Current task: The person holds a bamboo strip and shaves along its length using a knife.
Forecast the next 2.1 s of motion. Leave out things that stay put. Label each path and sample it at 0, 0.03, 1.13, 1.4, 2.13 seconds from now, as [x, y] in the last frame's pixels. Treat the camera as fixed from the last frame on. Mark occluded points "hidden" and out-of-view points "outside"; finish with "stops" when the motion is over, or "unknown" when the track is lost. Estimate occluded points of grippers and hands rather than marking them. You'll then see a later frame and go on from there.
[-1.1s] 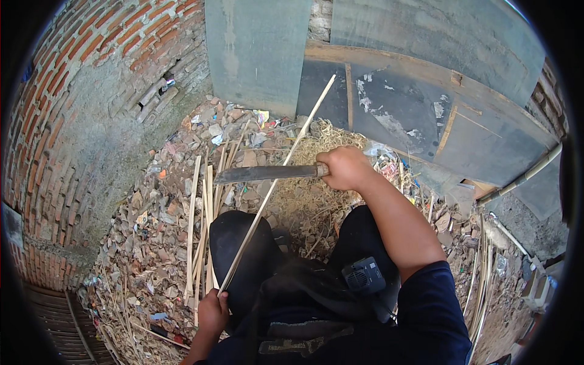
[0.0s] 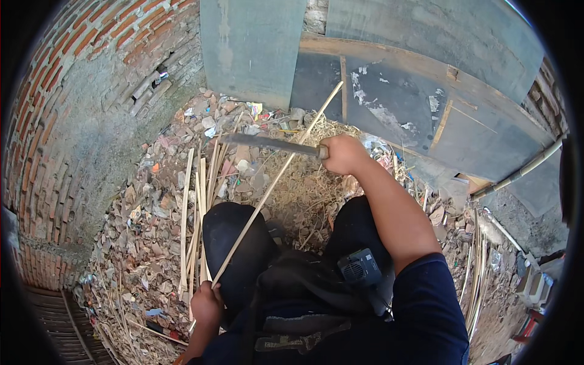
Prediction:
long bamboo strip: [266, 195] [267, 195] [269, 187] [271, 181] [270, 177]
long knife with wooden handle: [285, 146] [294, 128] [292, 137] [269, 168] [291, 129]

